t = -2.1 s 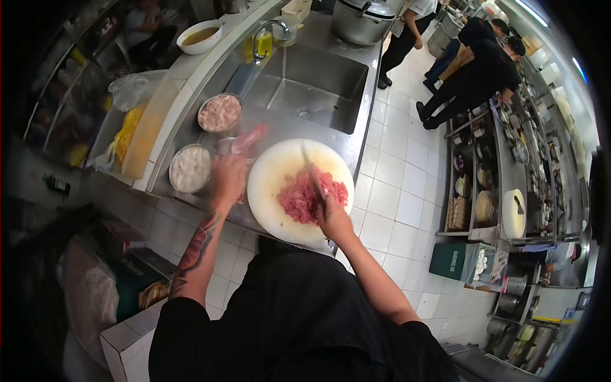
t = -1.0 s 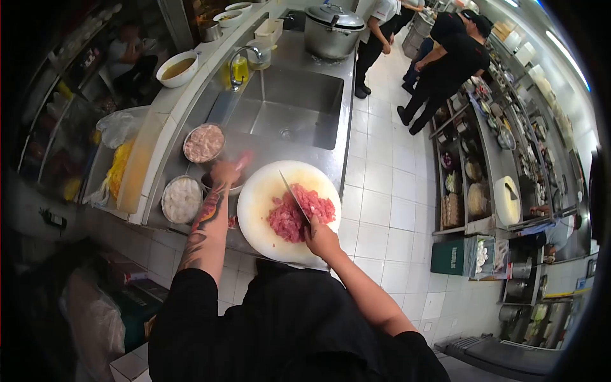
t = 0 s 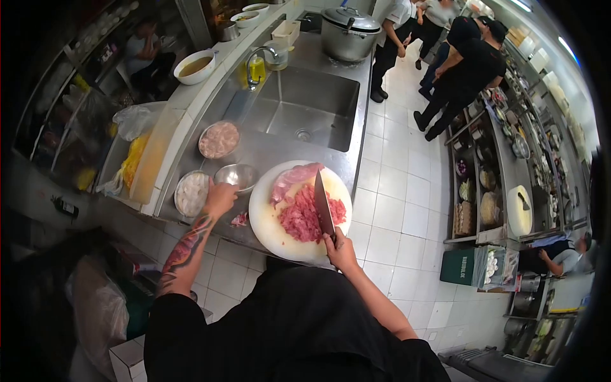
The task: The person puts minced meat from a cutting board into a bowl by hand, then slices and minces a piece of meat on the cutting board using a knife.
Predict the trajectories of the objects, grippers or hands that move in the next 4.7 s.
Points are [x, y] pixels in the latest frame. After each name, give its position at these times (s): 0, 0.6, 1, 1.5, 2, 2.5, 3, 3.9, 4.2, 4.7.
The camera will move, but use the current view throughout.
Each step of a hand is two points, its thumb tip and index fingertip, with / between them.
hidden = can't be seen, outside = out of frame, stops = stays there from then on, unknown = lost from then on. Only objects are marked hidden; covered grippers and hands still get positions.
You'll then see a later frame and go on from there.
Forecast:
large kitchen knife: [324, 208] [321, 208] [321, 197] [304, 214] [359, 219] [324, 208] [320, 205] [337, 212] [347, 207] [322, 211]
small steel bowl: [235, 179] [252, 149] [259, 153] stops
heap of minced red meat: [309, 214] [309, 214] [309, 214] [312, 213] [317, 214] [315, 206] [298, 206] [263, 153] [263, 154] [308, 218]
left hand: [234, 198]/[236, 183] [263, 146]/[267, 142] [248, 178]/[255, 172] [248, 174]/[253, 164] [311, 239]/[298, 202] [329, 216]/[318, 190] [279, 191]/[291, 186] [262, 142]/[264, 148] [288, 201]/[289, 193] [293, 205]/[292, 188]
right hand: [324, 234]/[330, 233] [322, 233]/[328, 228] [323, 230]/[330, 224] [316, 236]/[323, 233] [364, 237]/[364, 241] [324, 234]/[327, 234] [324, 236]/[324, 227] [338, 237]/[340, 231] [350, 230]/[354, 221] [340, 238]/[339, 225]

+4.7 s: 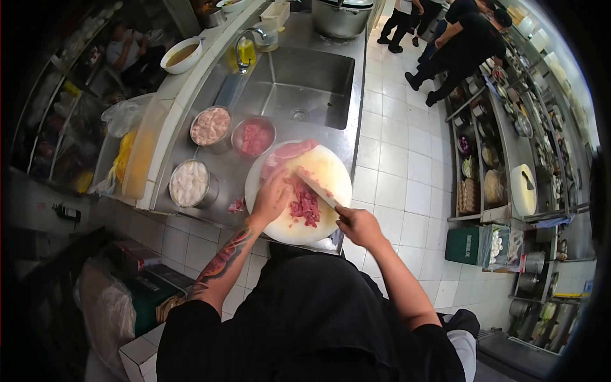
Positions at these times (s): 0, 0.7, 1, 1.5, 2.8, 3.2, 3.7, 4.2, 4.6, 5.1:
large kitchen knife: [320, 192] [336, 207] [320, 193] [339, 185] [341, 192] [328, 195] [327, 196] [325, 199] [317, 187] [309, 171]
long strip of raw meat: [284, 154] [284, 154] [284, 154] [284, 154] [282, 160] [291, 176] stops
heap of minced red meat: [305, 201] [315, 208] [313, 199] [286, 180] [253, 139] stops
left hand: [289, 187]/[288, 169] [317, 223]/[314, 187] [327, 201]/[321, 183] [266, 162]/[283, 155] [286, 169]/[289, 148] [270, 188]/[269, 175] [272, 193]/[266, 185] [276, 194]/[270, 183] [294, 176]/[290, 173] [290, 174]/[286, 169]
right hand: [341, 220]/[339, 206] [339, 231]/[339, 234] [316, 224]/[317, 228] [340, 212]/[339, 213] [341, 216]/[341, 213] [335, 222]/[334, 217] [333, 219]/[336, 222] [333, 224]/[336, 223] [325, 208]/[327, 205] [316, 189]/[319, 186]

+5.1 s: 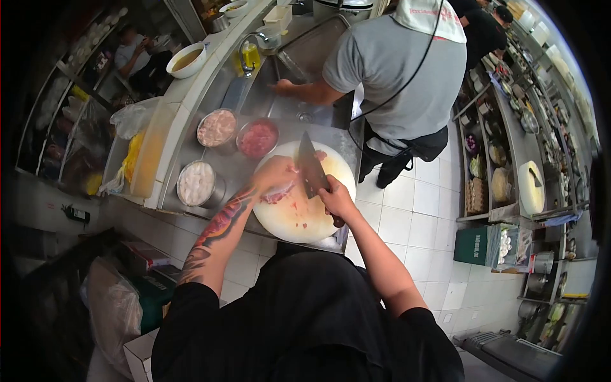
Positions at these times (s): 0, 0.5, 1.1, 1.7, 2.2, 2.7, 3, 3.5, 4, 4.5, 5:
large kitchen knife: [312, 170] [308, 185] [325, 188] [304, 174] [303, 179] [324, 194] [309, 179] [306, 179] [296, 189] [292, 205] [293, 185]
left hand: [294, 173]/[289, 169] [290, 171]/[287, 167] [284, 167]/[281, 165] [287, 168]/[283, 167] [287, 162]/[284, 162] [275, 162]/[273, 157] [283, 182]/[280, 181] [284, 185]/[280, 183] [280, 177]/[276, 175] [266, 179]/[266, 177] [272, 182]/[269, 179]
right hand: [319, 187]/[322, 185] [316, 201]/[314, 198] [331, 206]/[331, 204] [310, 188]/[308, 186] [309, 195]/[307, 194] [333, 211]/[330, 209] [314, 195]/[312, 195] [312, 196]/[311, 194] [306, 205]/[302, 205] [307, 220]/[303, 217] [302, 202]/[300, 200]

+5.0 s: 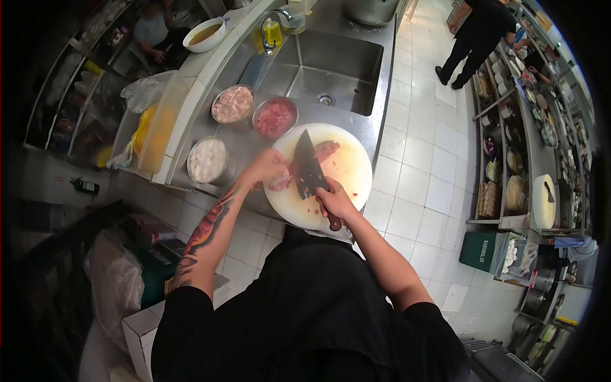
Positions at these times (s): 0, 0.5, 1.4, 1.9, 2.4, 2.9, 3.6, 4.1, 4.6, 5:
large kitchen knife: [308, 169] [298, 179] [289, 169] [280, 172] [284, 174] [294, 207] [296, 203] [331, 182] [346, 190] [337, 175]
sinewy meat trimming: hidden hidden hidden hidden [273, 198] [266, 200] [236, 187] [242, 184] stops
left hand: [286, 164]/[283, 161] [278, 162]/[275, 161] [270, 184]/[265, 180] [271, 190]/[265, 186] [271, 199]/[266, 195] [263, 200]/[260, 200] [236, 189]/[235, 183] [300, 194]/[294, 182] [285, 195]/[280, 192] [295, 193]/[296, 180]
right hand: [316, 188]/[314, 185] [308, 196]/[304, 194] [297, 187]/[295, 183] [289, 186]/[290, 181] [296, 191]/[297, 189] [313, 224]/[315, 221] [318, 217]/[316, 210] [340, 199]/[339, 198] [351, 208]/[348, 207] [343, 195]/[342, 195]

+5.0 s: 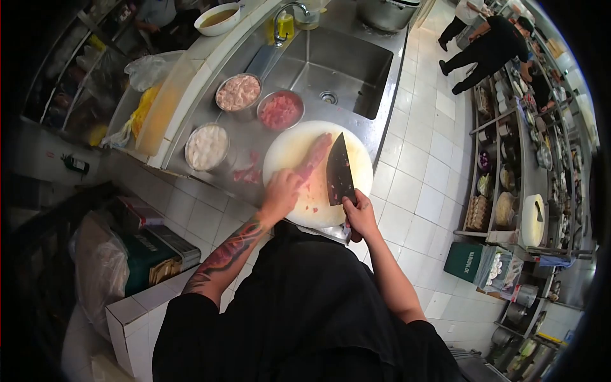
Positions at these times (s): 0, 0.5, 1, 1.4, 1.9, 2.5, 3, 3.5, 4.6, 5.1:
large kitchen knife: [340, 175] [343, 179] [315, 163] [313, 171] [312, 174] [303, 162] [296, 162] [288, 187] [349, 172] [360, 188]
long strip of raw meat: [311, 161] [303, 161] [296, 161] [293, 161] [295, 159] [296, 156] [296, 159] [293, 159] [301, 95] [320, 160]
left hand: [295, 189]/[299, 176] [280, 181]/[278, 169] [277, 172]/[276, 165] [283, 166]/[280, 164] [291, 171]/[277, 171] [277, 165]/[274, 164] [280, 170]/[277, 168] [273, 168]/[270, 166] [304, 102]/[303, 87] [323, 189]/[330, 174]
right hand: [344, 196]/[343, 195] [345, 199]/[343, 199] [324, 176]/[327, 181] [319, 188]/[319, 191] [318, 192]/[318, 193] [311, 180]/[308, 181] [301, 179]/[301, 178] [298, 201]/[296, 204] [350, 191]/[348, 191] [362, 212]/[368, 213]

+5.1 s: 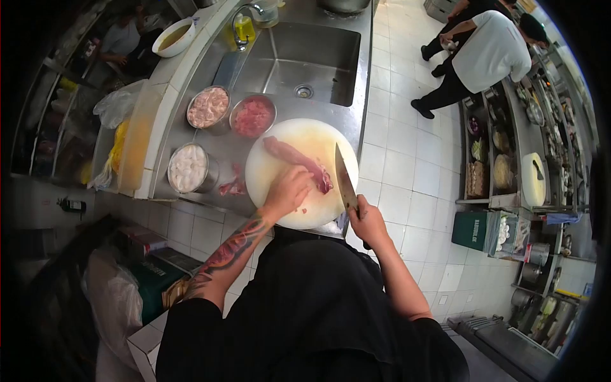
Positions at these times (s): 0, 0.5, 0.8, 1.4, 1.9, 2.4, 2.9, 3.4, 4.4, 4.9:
large kitchen knife: [346, 181] [336, 189] [335, 191] [331, 182] [329, 182] [351, 169] [349, 175] [374, 177] [296, 196] [296, 176]
small slice of raw meat: hidden hidden hidden hidden [332, 180] [332, 180] [332, 180] [337, 180] [270, 195] [261, 187]
left hand: [307, 190]/[312, 173] [319, 178]/[320, 174] [318, 177]/[320, 175] [318, 178]/[320, 175] [317, 180]/[317, 175] [309, 182]/[309, 173] [297, 184]/[296, 174] [333, 171]/[336, 173] [275, 191]/[273, 191] [266, 177]/[274, 184]
right hand: [352, 205]/[358, 205] [351, 225]/[355, 220] [350, 227]/[353, 222] [350, 216]/[351, 209] [346, 206]/[348, 200] [356, 192]/[358, 192] [365, 194]/[366, 192] [379, 200]/[378, 205] [314, 207]/[317, 206] [314, 201]/[318, 197]

